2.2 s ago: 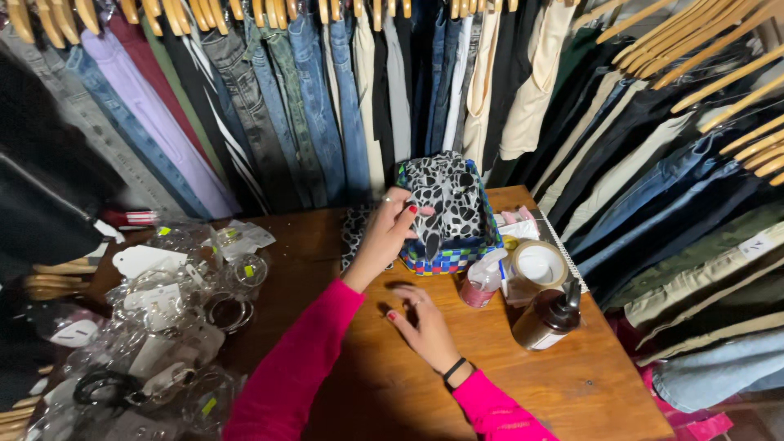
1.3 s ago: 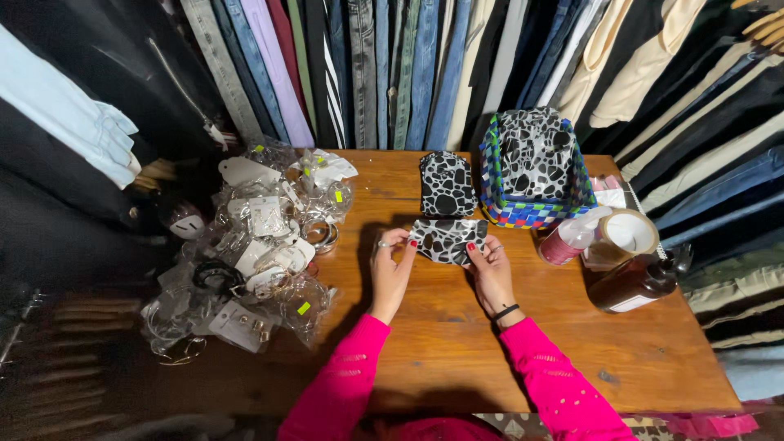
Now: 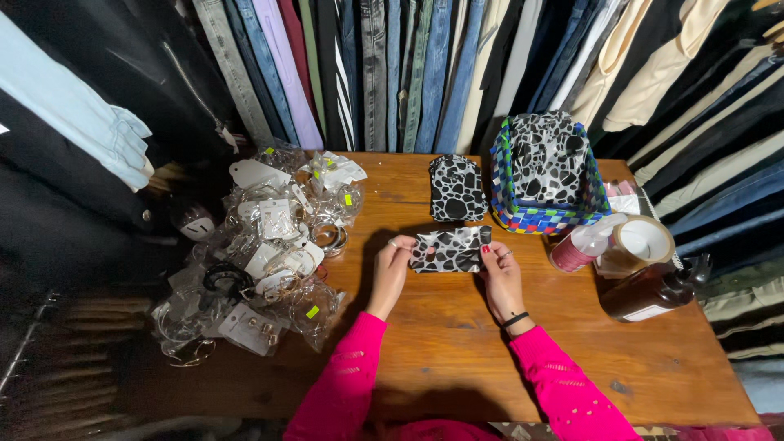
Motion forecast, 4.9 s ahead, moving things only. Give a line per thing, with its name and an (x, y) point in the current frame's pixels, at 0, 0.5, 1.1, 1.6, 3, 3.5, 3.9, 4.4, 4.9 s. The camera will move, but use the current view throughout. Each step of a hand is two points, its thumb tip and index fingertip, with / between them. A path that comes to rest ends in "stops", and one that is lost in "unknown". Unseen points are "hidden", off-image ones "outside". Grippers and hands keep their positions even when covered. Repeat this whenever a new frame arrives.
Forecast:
black and white spotted plastic bag: (450, 250) (447, 254) (445, 257) (438, 245) (469, 223) (457, 184) (464, 184) (454, 177) (454, 177)
left hand: (408, 250)/(416, 246) (424, 263)/(424, 262) (420, 261)/(429, 259) (432, 263)/(436, 248) (456, 231)/(426, 218) (450, 168)/(437, 154) (479, 189)/(477, 173) (524, 131)/(536, 132) (593, 135)/(568, 124)
right hand: (486, 246)/(479, 245) (473, 252)/(471, 246) (483, 248)/(473, 246) (461, 229)/(459, 226) (507, 220)/(501, 222) (471, 220)/(475, 223) (465, 225)/(469, 229) (459, 218)/(460, 224) (486, 206)/(485, 208)

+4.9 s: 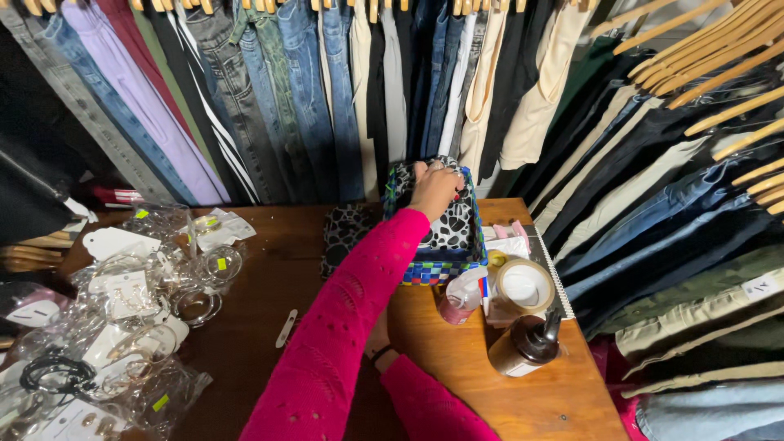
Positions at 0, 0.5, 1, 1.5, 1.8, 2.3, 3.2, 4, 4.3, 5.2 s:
black and white spotted plastic bag: (448, 211) (448, 200) (358, 277) (359, 278) (356, 277) (361, 278) (338, 301) (340, 304) (331, 305) (327, 315)
hoop earrings on a narrow white card: (288, 328) (288, 328) (288, 328) (274, 346) (61, 352) hidden hidden hidden hidden hidden
left hand: (473, 192)/(448, 182) (447, 163)/(448, 160) (297, 279)/(304, 277) (282, 339)/(274, 342) (94, 341)/(93, 332) (85, 312)/(88, 298) (299, 314)/(282, 292) (298, 307)/(295, 304) (279, 303)/(289, 301) (304, 320)/(296, 319)
right hand: (379, 268)/(379, 269) (364, 278)/(369, 269) (367, 304)/(374, 292) (370, 310)/(387, 313) (368, 309)/(375, 303) (370, 306)/(376, 303) (363, 316)/(366, 307) (363, 316)/(365, 308) (358, 314)/(359, 306) (360, 318)/(358, 309)

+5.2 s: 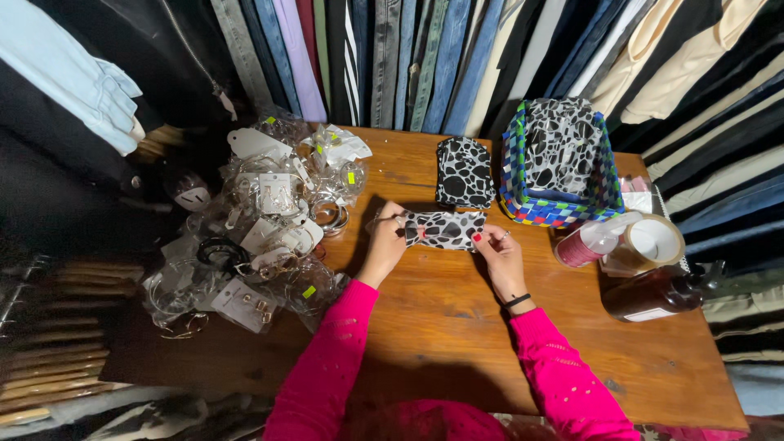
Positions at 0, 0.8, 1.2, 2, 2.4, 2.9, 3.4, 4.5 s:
black and white spotted plastic bag: (443, 229) (451, 228) (477, 216) (477, 217) (476, 215) (472, 218) (467, 197) (470, 166)
small clear jewelry packet: hidden hidden (411, 206) (294, 218) (239, 198) hidden hidden hidden
left hand: (423, 230)/(416, 228) (429, 229)/(429, 221) (392, 211)/(391, 205) (294, 226)/(286, 211) (241, 198)/(223, 179) (379, 233)/(389, 226) (461, 199)/(458, 177) (496, 188)/(496, 164)
right hand: (478, 235)/(475, 227) (488, 228)/(485, 229) (515, 221)/(511, 222) (509, 220)/(507, 222) (509, 218)/(507, 220) (505, 218)/(502, 221) (488, 228)/(490, 226) (474, 233)/(470, 229)

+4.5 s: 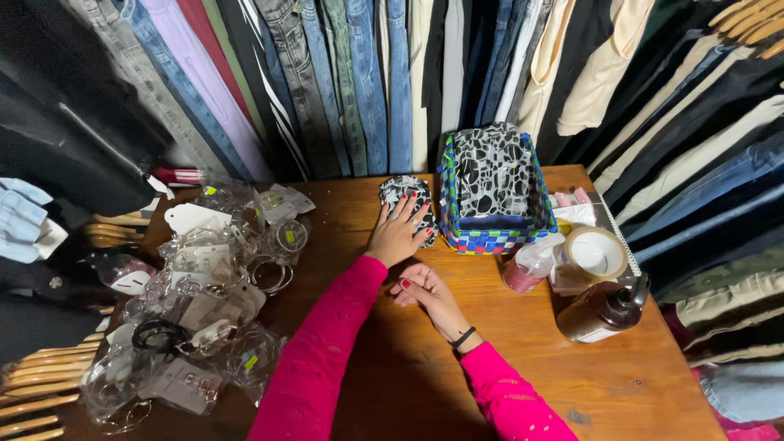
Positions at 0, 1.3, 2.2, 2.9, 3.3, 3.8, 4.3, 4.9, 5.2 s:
black and white spotted plastic bag: (492, 178) (495, 172) (387, 275) (392, 281) (394, 282) (392, 281) (417, 276) (411, 278) (410, 278)
small earrings on a white tag: hidden hidden hidden hidden hidden hidden (340, 276) (373, 298) (372, 287)
left hand: (430, 229)/(428, 204) (476, 151)/(474, 141) (352, 286)/(355, 283) (351, 280)/(371, 287) (359, 302)/(376, 289) (346, 287)/(367, 290) (338, 280)/(333, 275) (371, 304)/(372, 286) (370, 296)/(368, 274)
right hand: (404, 282)/(401, 277) (405, 280)/(403, 271) (420, 267)/(418, 259) (430, 266)/(426, 258) (425, 269)/(422, 260) (431, 265)/(428, 259) (454, 254)/(450, 258) (402, 283)/(392, 300) (398, 292)/(391, 286)

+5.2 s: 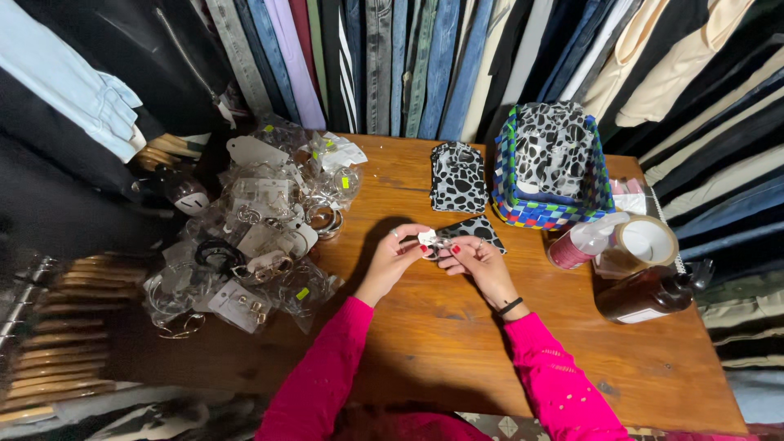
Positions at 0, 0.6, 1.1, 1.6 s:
right hand: (454, 248)/(447, 243) (438, 257)/(436, 250) (433, 265)/(428, 253) (445, 252)/(443, 242)

